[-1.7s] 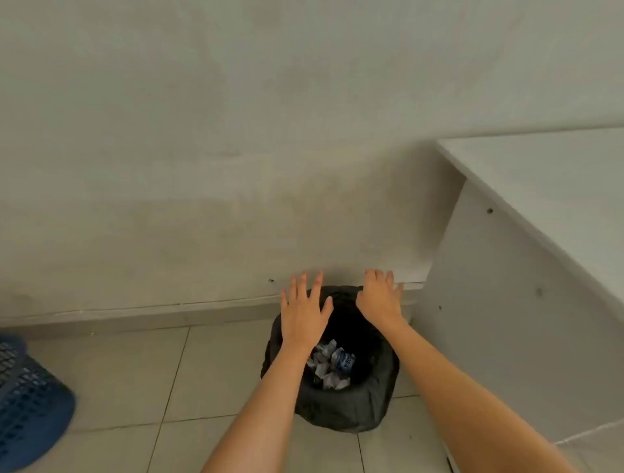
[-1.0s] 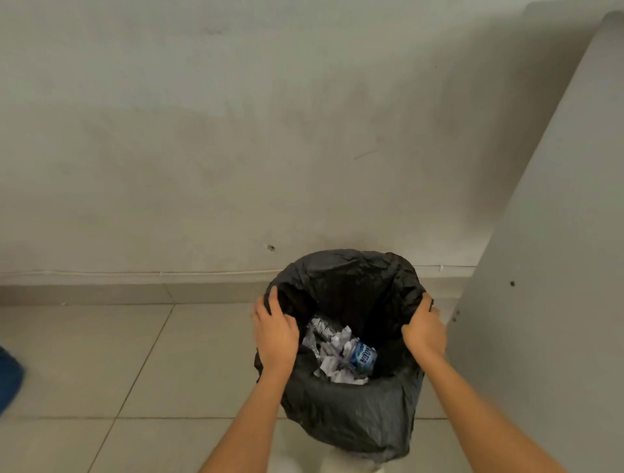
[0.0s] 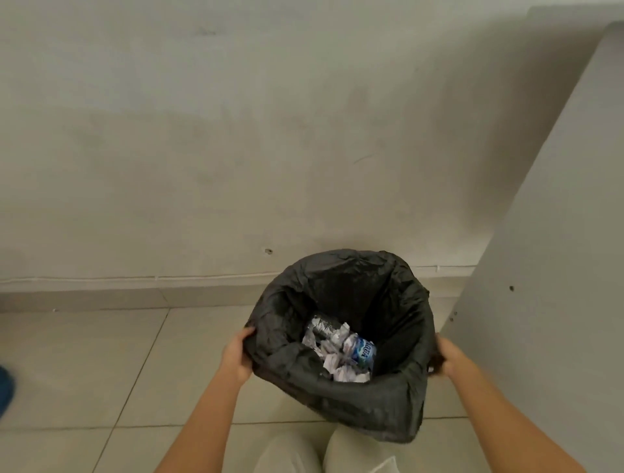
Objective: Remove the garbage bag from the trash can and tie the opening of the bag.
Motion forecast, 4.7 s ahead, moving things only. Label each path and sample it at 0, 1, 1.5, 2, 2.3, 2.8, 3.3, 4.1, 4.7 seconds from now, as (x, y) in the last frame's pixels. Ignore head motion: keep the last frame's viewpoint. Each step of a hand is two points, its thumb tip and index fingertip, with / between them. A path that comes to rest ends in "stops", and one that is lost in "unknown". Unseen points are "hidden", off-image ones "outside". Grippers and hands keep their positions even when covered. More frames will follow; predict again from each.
black garbage bag: (343, 345) (351, 325) (352, 321) (345, 306) (347, 319) (350, 335) (352, 341) (352, 338) (345, 331)
left hand: (259, 328)/(268, 326) (270, 244)/(283, 264) (273, 233)/(286, 251) (284, 239)/(290, 230) (244, 250)/(266, 237) (278, 333)/(273, 327) (236, 280)/(242, 275) (297, 320)/(299, 319) (307, 276)/(317, 263)
right hand: (420, 331)/(410, 339) (391, 234)/(407, 250) (388, 261)/(410, 272) (386, 223)/(381, 224) (425, 252)/(405, 239) (428, 321)/(444, 314) (479, 283)/(471, 293) (380, 351)/(393, 278) (354, 288)/(349, 274)

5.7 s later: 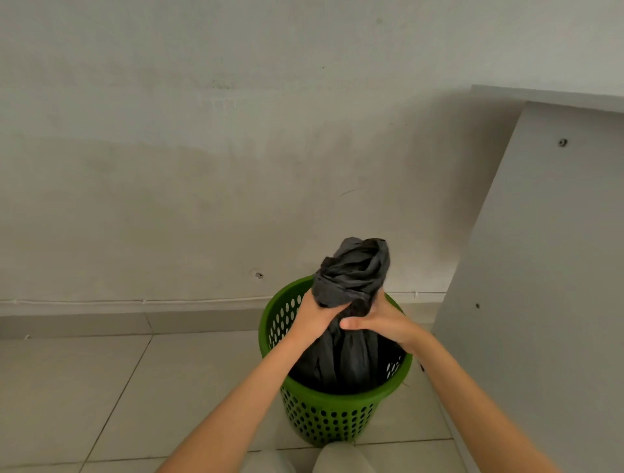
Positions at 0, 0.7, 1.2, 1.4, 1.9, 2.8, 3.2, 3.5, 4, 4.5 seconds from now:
black garbage bag: (346, 330) (349, 334) (349, 334) (350, 334) (348, 341) (344, 362) (345, 362) (345, 362) (346, 346) (344, 355)
left hand: (351, 295)/(341, 273) (381, 331)/(351, 276) (373, 316)/(372, 292) (373, 308)/(378, 292) (369, 302)/(373, 311) (356, 333)/(349, 317) (353, 337)/(349, 325) (347, 338)/(347, 327) (351, 312)/(361, 312) (362, 334)/(372, 322)
right hand: (334, 324)/(348, 274) (346, 286)/(341, 276) (336, 267)/(335, 260) (342, 249)/(334, 258) (359, 246)/(354, 256) (358, 331)/(350, 325) (362, 338)/(358, 331) (357, 339)/(360, 335) (355, 287)/(354, 282) (370, 342)/(362, 332)

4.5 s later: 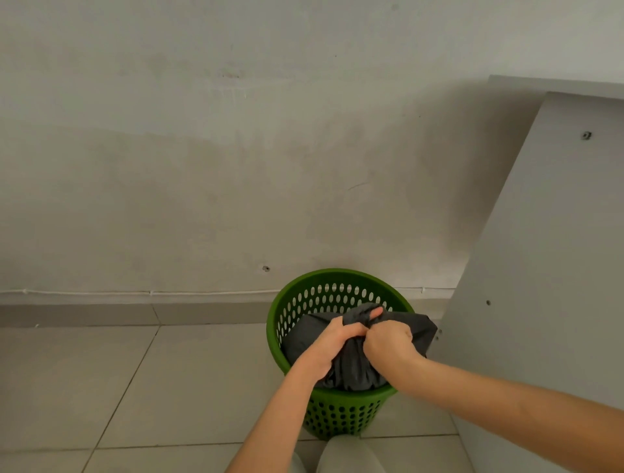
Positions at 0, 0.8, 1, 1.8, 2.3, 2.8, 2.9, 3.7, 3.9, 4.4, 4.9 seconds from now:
left hand: (373, 328)/(383, 317) (345, 311)/(341, 324) (343, 310)/(347, 311) (347, 325)/(353, 330) (355, 315)/(360, 325) (358, 317)/(361, 328) (358, 320)/(363, 327) (382, 328)/(370, 340) (381, 330)/(371, 344) (363, 317)/(372, 347) (360, 324)/(365, 340)
right hand: (380, 337)/(372, 327) (337, 301)/(332, 295) (330, 348)/(330, 310) (336, 318)/(353, 331) (334, 327)/(345, 333) (341, 324)/(350, 324) (344, 326)/(333, 310) (350, 284)/(345, 290) (353, 288)/(352, 296) (344, 313)/(341, 323) (334, 299)/(346, 320)

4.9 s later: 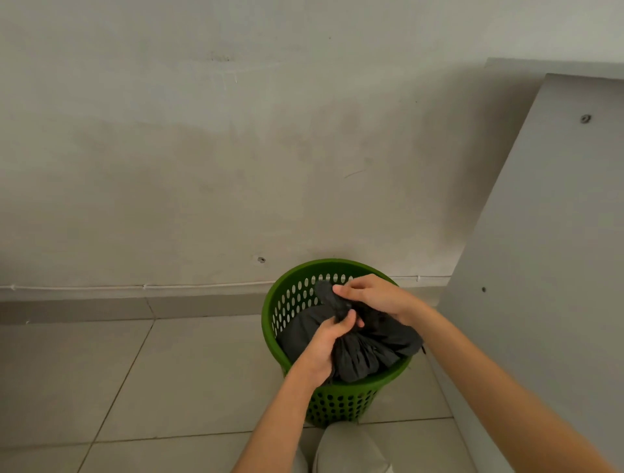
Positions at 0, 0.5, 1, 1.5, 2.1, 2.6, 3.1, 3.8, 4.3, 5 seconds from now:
left hand: (358, 313)/(363, 329) (358, 316)/(367, 313) (356, 308)/(371, 308) (347, 303)/(351, 298) (338, 288)/(324, 289) (349, 300)/(355, 290) (359, 308)/(345, 290) (352, 314)/(341, 289) (344, 310)/(343, 309) (356, 323)/(354, 306)
right hand: (332, 289)/(344, 310) (351, 321)/(351, 318) (350, 311)/(349, 312) (347, 312)/(345, 305) (349, 295)/(356, 283) (355, 303)/(349, 293) (359, 301)/(354, 296) (358, 302)/(364, 310) (394, 268)/(358, 278) (354, 349)/(351, 359)

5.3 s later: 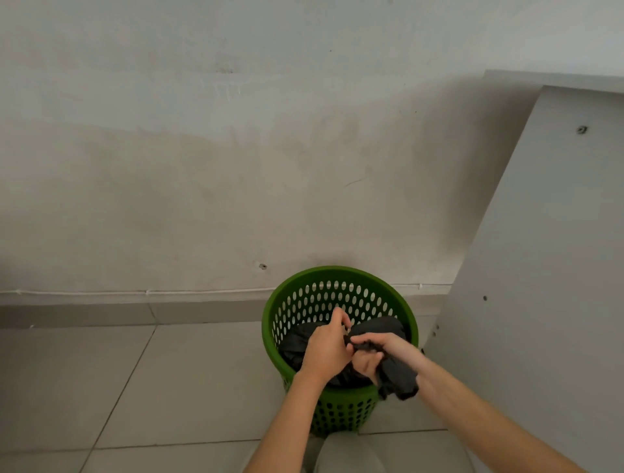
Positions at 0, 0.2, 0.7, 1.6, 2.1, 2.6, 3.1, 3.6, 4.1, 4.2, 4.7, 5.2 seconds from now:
left hand: (352, 335)/(352, 323) (366, 341)/(364, 339) (352, 315)/(346, 335) (357, 306)/(346, 332) (365, 316)/(360, 338) (352, 311)/(371, 297) (367, 338)/(381, 326) (388, 351)/(390, 344) (344, 309)/(372, 317) (347, 313)/(374, 319) (359, 306)/(376, 311) (361, 304)/(376, 307)

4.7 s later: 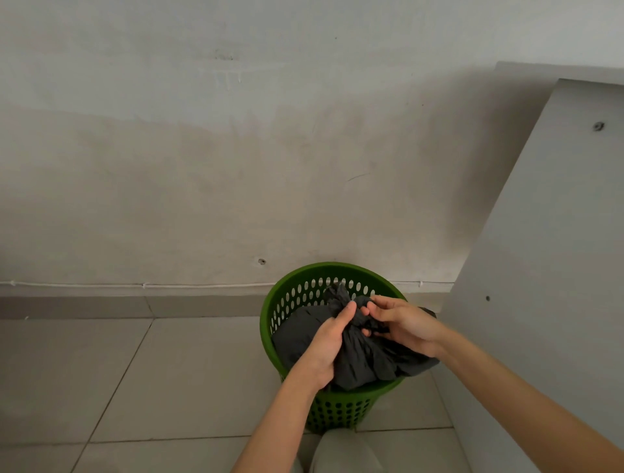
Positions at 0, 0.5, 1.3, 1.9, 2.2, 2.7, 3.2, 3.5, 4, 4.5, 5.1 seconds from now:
left hand: (361, 306)/(378, 311) (363, 303)/(378, 307) (357, 310)/(377, 310) (353, 304)/(326, 298) (350, 302)/(348, 298) (360, 318)/(370, 310) (359, 314)/(365, 306) (360, 319)/(369, 315) (360, 318)/(363, 307) (355, 325)/(359, 313) (361, 328)/(357, 316)
right hand: (358, 307)/(362, 312) (364, 304)/(357, 308) (361, 316)/(356, 313) (364, 304)/(361, 297) (361, 307)/(355, 299) (362, 313)/(355, 304) (363, 310)/(363, 305) (365, 318)/(362, 313) (367, 316)/(366, 316) (367, 323)/(362, 319) (357, 330)/(358, 324)

